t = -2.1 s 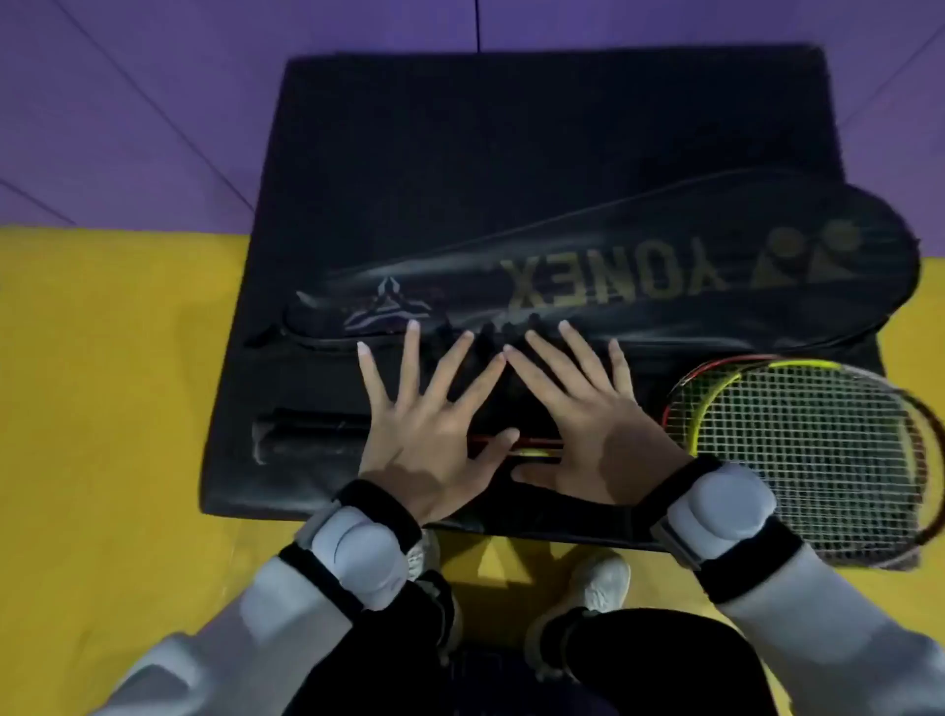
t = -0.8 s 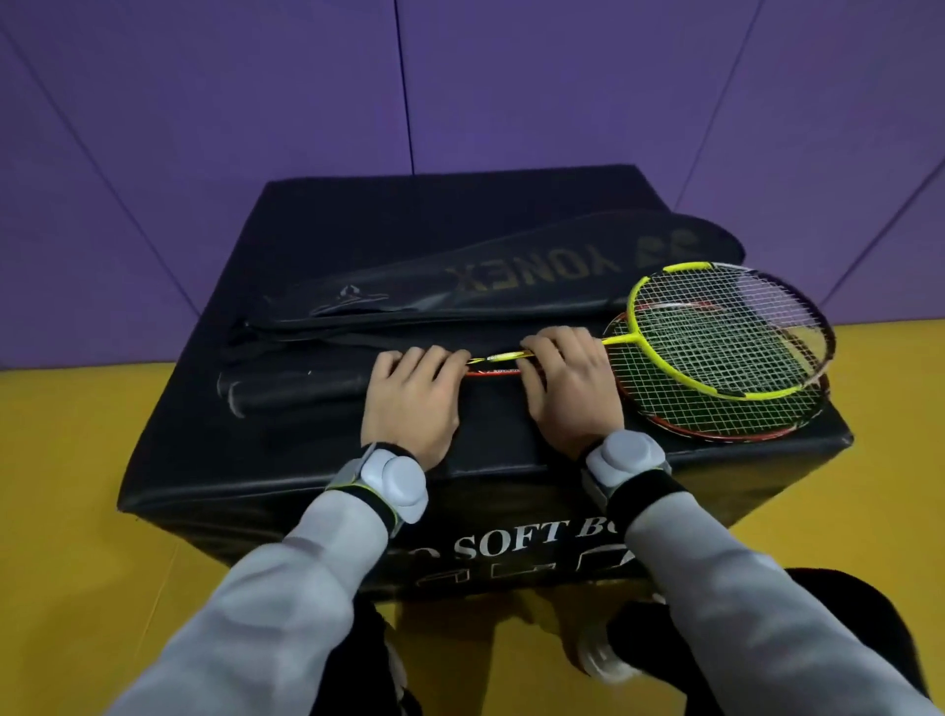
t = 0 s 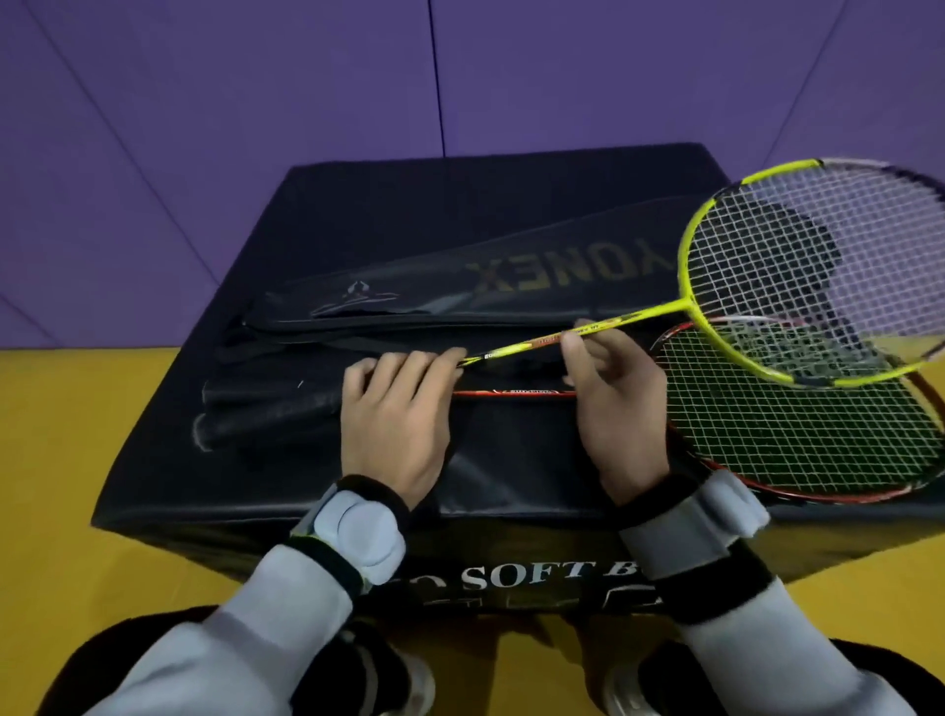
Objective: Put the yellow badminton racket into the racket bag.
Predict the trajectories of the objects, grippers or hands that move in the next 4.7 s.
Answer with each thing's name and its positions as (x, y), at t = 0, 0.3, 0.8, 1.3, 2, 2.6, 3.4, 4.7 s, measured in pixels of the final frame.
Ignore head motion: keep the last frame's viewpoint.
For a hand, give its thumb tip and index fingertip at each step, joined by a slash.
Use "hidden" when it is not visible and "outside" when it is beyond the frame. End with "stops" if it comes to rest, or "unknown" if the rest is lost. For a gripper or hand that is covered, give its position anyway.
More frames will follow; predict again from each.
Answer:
yellow badminton racket: (628, 317) (636, 304) (671, 297) (700, 322) (690, 320) (664, 332) (596, 346) (555, 333)
black Yonex racket bag: (554, 272) (554, 272) (554, 272) (561, 272) (554, 238) (572, 207) (568, 240) (571, 243)
left hand: (445, 367)/(454, 347) (448, 369)/(457, 344) (494, 267)/(505, 269) (493, 318)/(500, 310) (488, 273)/(489, 269) (534, 226)/(529, 221) (531, 282)/(540, 268) (425, 342)/(426, 321)
right hand: (571, 333)/(563, 354) (583, 313)/(566, 319) (618, 301)/(605, 306) (648, 324)/(636, 331) (638, 328)/(624, 336) (613, 341)/(599, 348) (551, 360)/(539, 368) (541, 333)/(521, 335)

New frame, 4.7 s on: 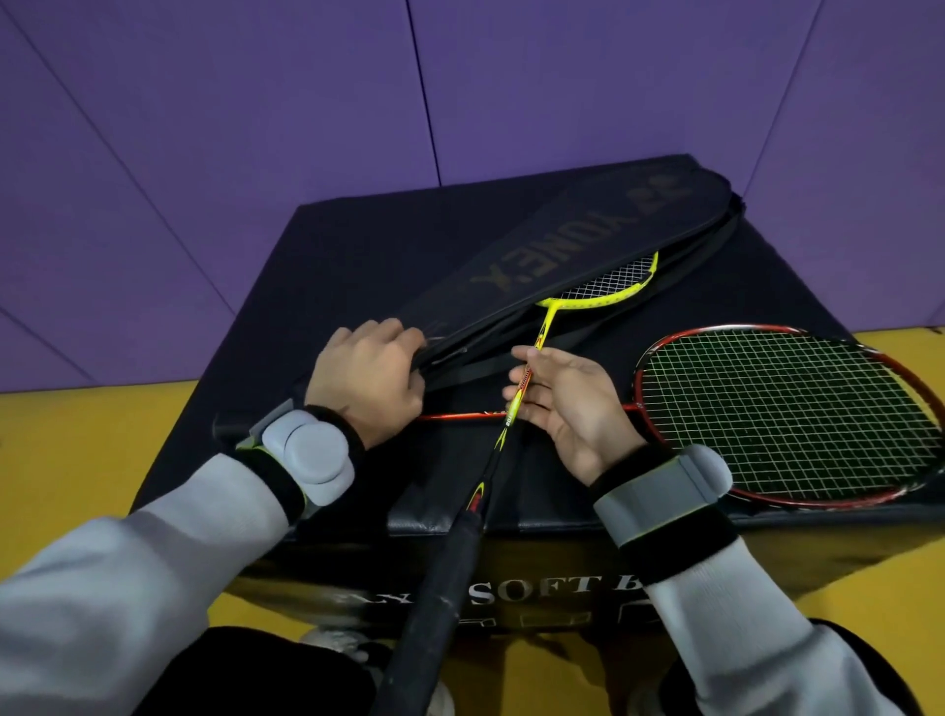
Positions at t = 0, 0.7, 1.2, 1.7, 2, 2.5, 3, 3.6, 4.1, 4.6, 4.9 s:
yellow badminton racket: (536, 351) (535, 346) (542, 338) (536, 339) (518, 340) (524, 337) (542, 300) (573, 271) (556, 280) (558, 279) (557, 267)
black Yonex racket bag: (554, 263) (541, 264) (535, 259) (532, 263) (520, 276) (518, 277) (518, 275) (517, 278) (516, 278) (518, 276) (522, 266)
left hand: (417, 366)/(419, 346) (396, 383)/(389, 368) (399, 383)/(389, 369) (399, 385)/(389, 372) (395, 384)/(385, 375) (399, 381)/(388, 372) (396, 381)/(387, 372) (394, 381)/(388, 374) (396, 382)/(386, 375) (395, 385)/(386, 372) (351, 385)/(340, 362)
right hand: (526, 352)/(508, 355) (506, 389)/(523, 350) (520, 368)/(537, 341) (507, 382)/(531, 336) (428, 496)/(419, 419) (422, 550)/(394, 500) (437, 459)/(417, 420) (473, 419)/(458, 378) (402, 503)/(431, 410) (393, 488)/(420, 412) (395, 464)/(420, 392)

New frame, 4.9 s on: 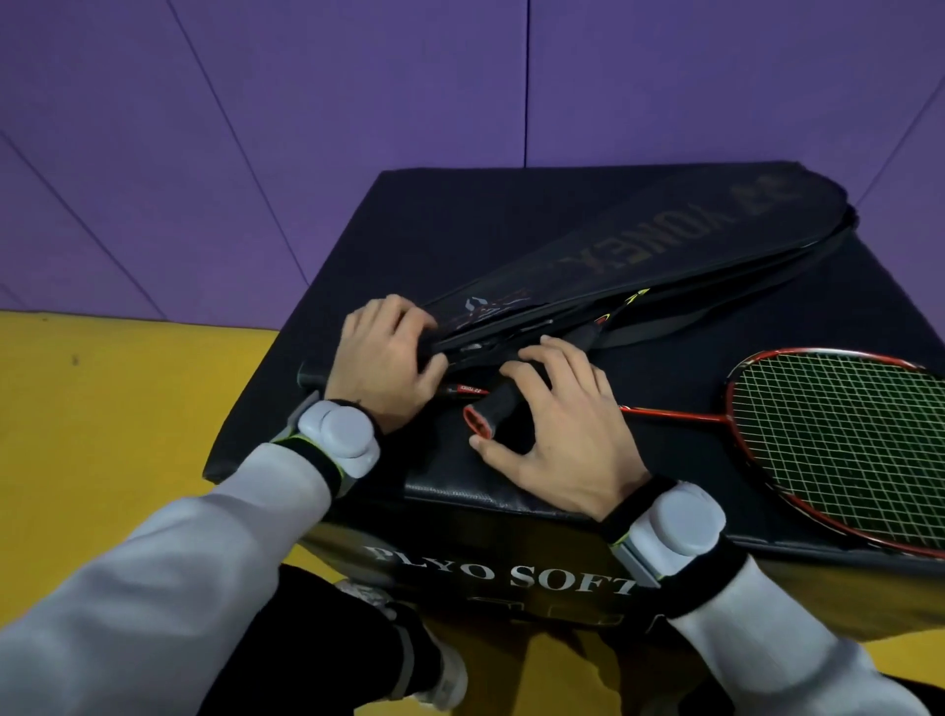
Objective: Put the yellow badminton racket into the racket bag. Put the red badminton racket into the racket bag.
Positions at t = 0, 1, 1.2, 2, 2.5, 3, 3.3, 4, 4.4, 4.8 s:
yellow badminton racket: (675, 263) (658, 259) (656, 260) (649, 265) (646, 268) hidden hidden hidden hidden hidden
left hand: (435, 353)/(424, 329) (438, 359)/(429, 344) (435, 363)/(432, 347) (422, 355)/(422, 345) (420, 352)/(421, 345) (422, 355)/(430, 344) (427, 357)/(432, 332) (409, 349)/(410, 329) (437, 361)/(426, 326) (438, 354)/(435, 330)
right hand: (476, 436)/(504, 370) (473, 393)/(518, 358) (469, 393)/(514, 358) (466, 377)/(505, 353) (478, 391)/(487, 344) (481, 414)/(487, 357) (465, 411)/(477, 355) (451, 391)/(472, 344) (532, 405)/(538, 374) (577, 411)/(554, 390)

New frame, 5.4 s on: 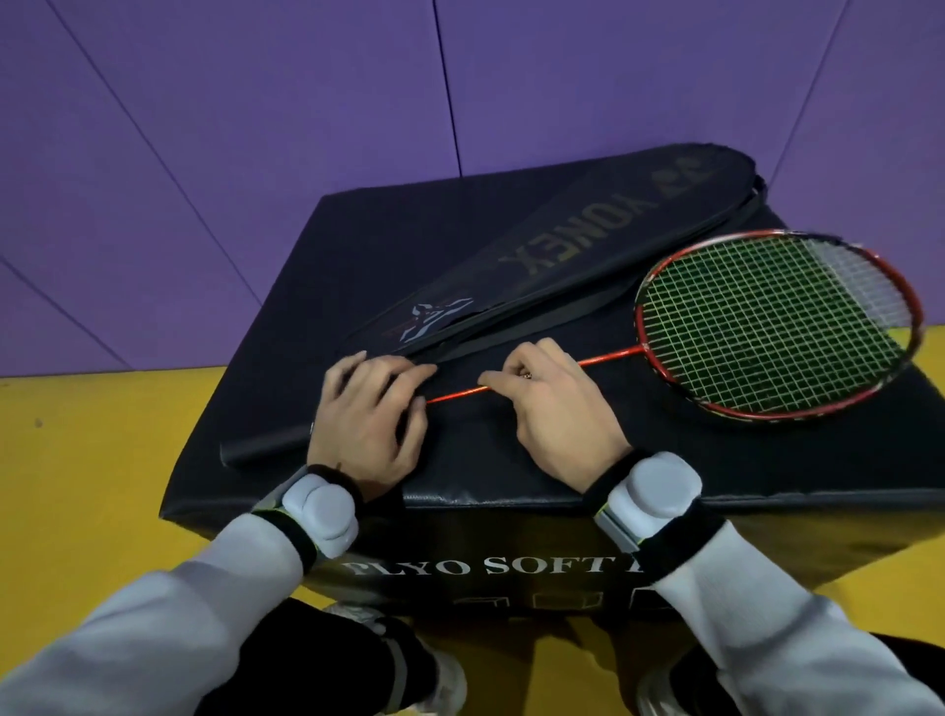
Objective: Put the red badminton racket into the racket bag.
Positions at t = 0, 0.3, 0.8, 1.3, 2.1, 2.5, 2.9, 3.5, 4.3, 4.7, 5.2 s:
red badminton racket: (594, 360) (580, 361) (558, 339) (566, 343) (595, 343) (586, 353) (581, 357) (561, 363) (549, 330) (549, 331) (548, 315)
black Yonex racket bag: (569, 254) (569, 254) (569, 254) (569, 254) (570, 241) (574, 242) (569, 237) (571, 229) (573, 234) (564, 236) (554, 240)
left hand: (417, 393)/(425, 361) (436, 403)/(452, 369) (421, 397)/(438, 367) (431, 394)/(430, 365) (448, 335)/(450, 302) (449, 320)/(453, 307) (437, 295)/(435, 295) (438, 280)/(438, 286) (448, 322)/(448, 310) (397, 354)/(392, 340) (389, 363)/(393, 348)
right hand: (524, 398)/(486, 374) (502, 396)/(467, 375) (516, 370)/(522, 368) (525, 350)/(523, 352) (560, 352)/(551, 353) (550, 369)/(542, 367) (543, 374)/(532, 374) (528, 377)/(516, 381) (528, 344)/(520, 336) (526, 361)/(530, 342) (519, 354)/(538, 319)

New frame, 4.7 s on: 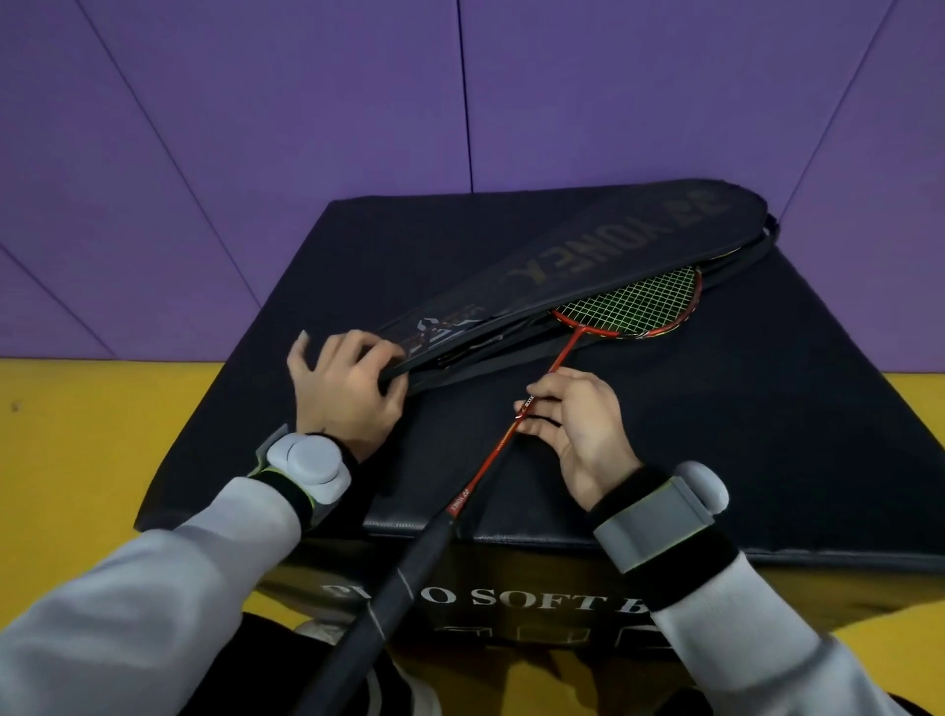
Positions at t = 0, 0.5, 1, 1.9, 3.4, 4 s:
red badminton racket: (558, 362) (557, 344) (555, 337) (542, 346) (566, 303) (564, 305)
right hand: (532, 390)/(536, 370) (523, 381)/(545, 346) (511, 372)/(536, 340) (388, 599)/(384, 515) (448, 431)/(452, 385) (392, 493)/(408, 421)

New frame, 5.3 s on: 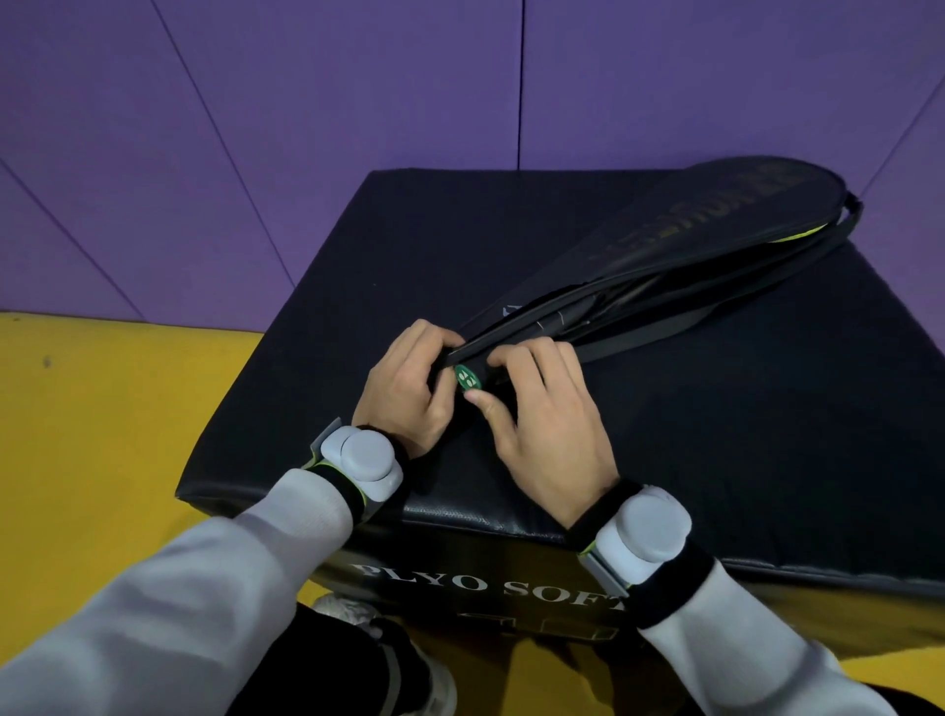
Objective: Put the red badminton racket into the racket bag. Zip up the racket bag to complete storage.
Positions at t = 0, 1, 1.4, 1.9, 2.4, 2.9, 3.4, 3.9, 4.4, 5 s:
black Yonex racket bag: (656, 258) (659, 262) (653, 262) (651, 260) (643, 258) (632, 261) (626, 259) (633, 258) (638, 260) (654, 264)
left hand: (442, 367)/(457, 349) (451, 376)/(467, 349) (403, 345)/(430, 336) (426, 378)/(442, 341) (420, 376)/(445, 363) (437, 398)/(450, 363) (409, 392)/(447, 360) (415, 383)/(447, 366) (422, 385)/(444, 368) (420, 392)/(443, 371)
right hand: (476, 390)/(497, 367) (499, 395)/(495, 384) (479, 407)/(480, 365) (466, 396)/(479, 385) (476, 395)/(472, 377) (455, 399)/(450, 385) (438, 372)/(443, 379) (437, 374)/(444, 381) (439, 383)/(451, 388) (472, 400)/(489, 400)

